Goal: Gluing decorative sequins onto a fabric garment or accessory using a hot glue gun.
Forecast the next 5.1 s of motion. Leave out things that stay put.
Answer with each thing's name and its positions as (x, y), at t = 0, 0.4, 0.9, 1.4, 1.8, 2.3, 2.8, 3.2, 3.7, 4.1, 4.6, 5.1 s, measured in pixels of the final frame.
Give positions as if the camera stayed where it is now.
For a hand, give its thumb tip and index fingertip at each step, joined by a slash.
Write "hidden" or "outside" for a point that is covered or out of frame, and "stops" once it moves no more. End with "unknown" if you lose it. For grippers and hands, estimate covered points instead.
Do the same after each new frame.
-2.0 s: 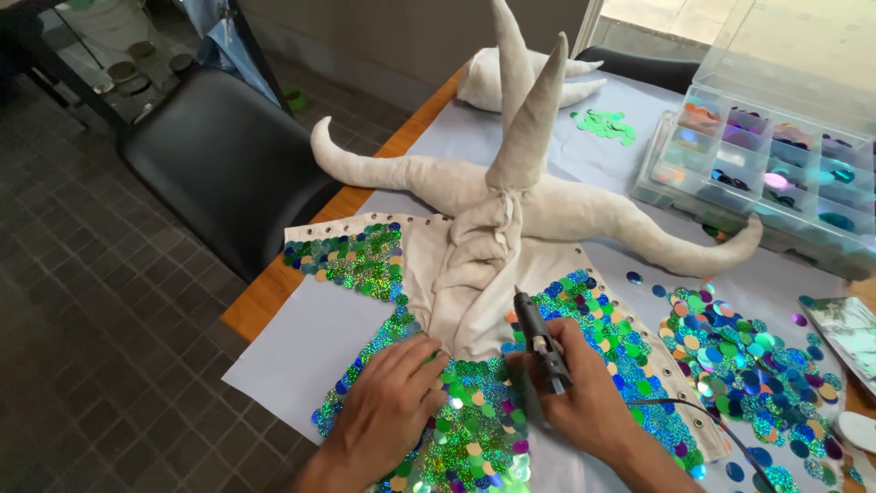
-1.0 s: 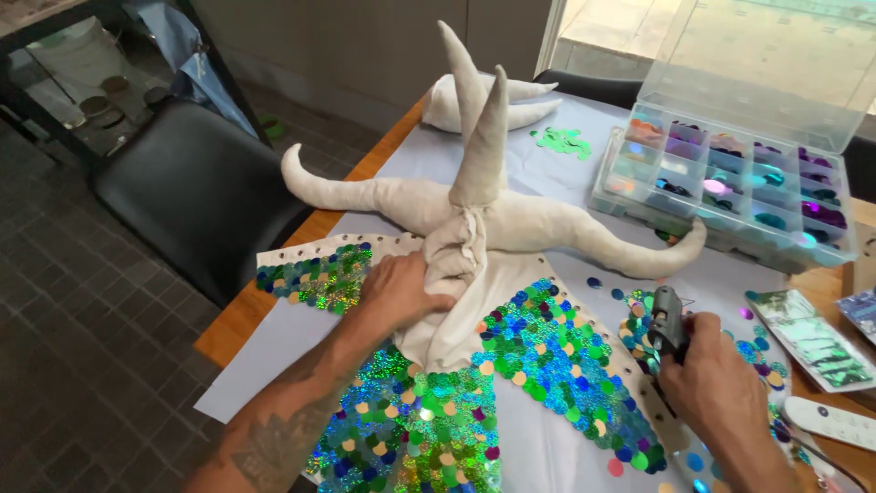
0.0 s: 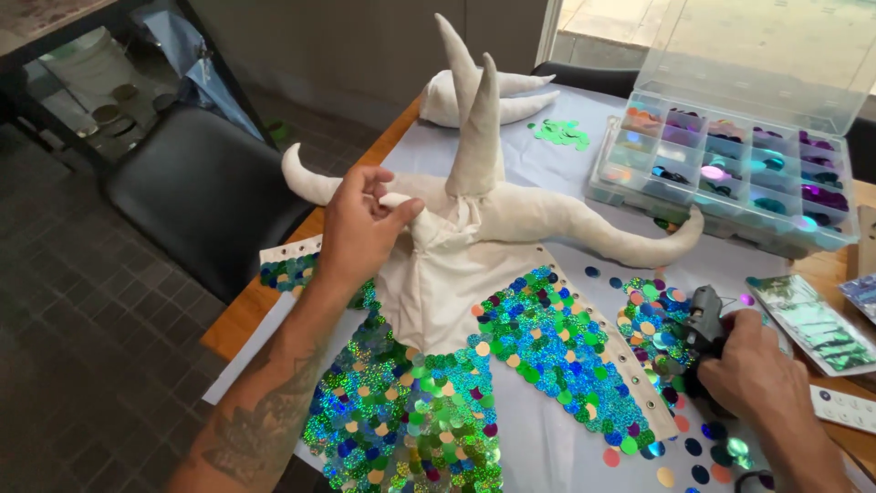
black hot glue gun: (706, 322) (671, 299) (449, 254) (451, 238) (475, 200) (493, 176) (482, 190) (472, 197) (491, 197) (485, 207) (472, 209) (493, 220)
white horned fabric headpiece with sequins: (452, 267) (459, 270) (450, 263) (446, 264) (449, 255) (460, 241) (452, 247) (448, 249) (459, 254) (456, 262) stops
left hand: (419, 208)/(394, 188) (421, 310)/(402, 320) (441, 354)/(416, 341) (439, 355)/(420, 346) (434, 344)/(418, 342) (422, 326)/(404, 323) (416, 333)/(402, 325) (421, 338)/(404, 331) (437, 338)/(421, 336) (431, 334)/(423, 324) (433, 339)/(424, 333) (422, 303)/(410, 293)
right hand: (711, 361)/(735, 323) (662, 317)/(685, 293) (473, 278)/(458, 245) (475, 263)/(456, 232) (468, 225)/(478, 199) (473, 202)/(487, 182) (469, 212)/(485, 189) (461, 218)/(477, 193) (474, 221)/(490, 198) (478, 229)/(490, 203) (470, 225)/(480, 199) (491, 244)/(495, 218)

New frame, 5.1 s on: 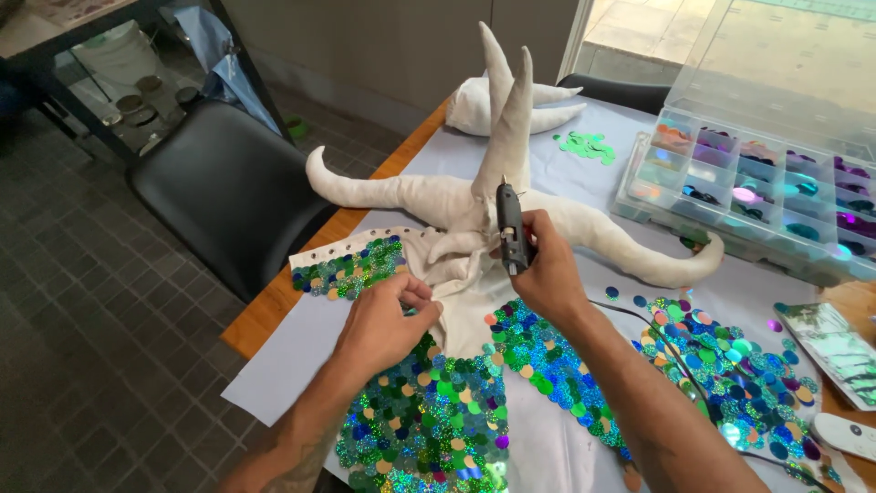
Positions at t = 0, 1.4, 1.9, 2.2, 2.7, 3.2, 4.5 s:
black hot glue gun: (511, 229) (507, 335) (582, 379) (585, 404) (588, 409) (591, 423) (473, 451)
left hand: (437, 309)/(425, 298) (420, 286)/(411, 276) (441, 330)/(404, 327) (428, 326)/(406, 330) (430, 347)/(432, 328) (418, 378)/(426, 352) (407, 338)/(416, 331)
right hand: (507, 252)/(513, 226) (502, 362)/(494, 333) (570, 403)/(568, 361) (569, 429)/(564, 386) (581, 431)/(568, 391) (588, 455)/(579, 394) (495, 448)/(503, 442)

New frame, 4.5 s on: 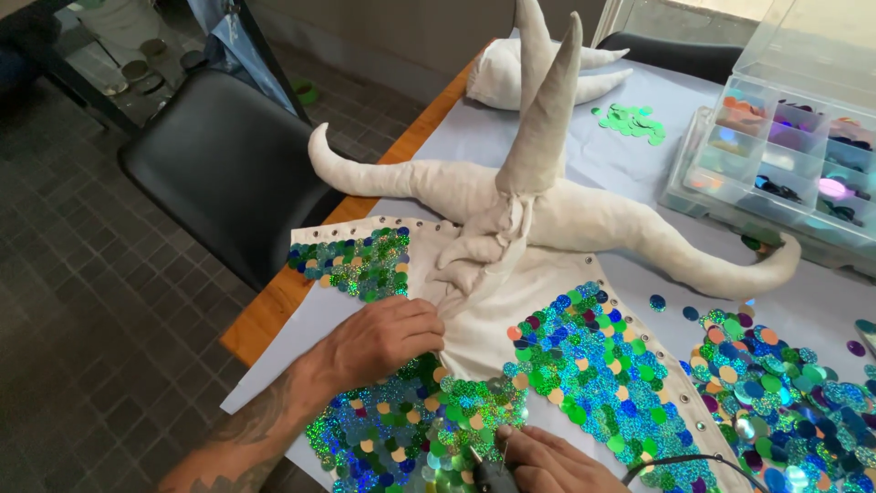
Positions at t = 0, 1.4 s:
black hot glue gun: (495, 478) (502, 450)
left hand: (424, 352)/(434, 344) (441, 377)/(434, 378)
right hand: (520, 475)/(530, 471) (524, 446)/(516, 417)

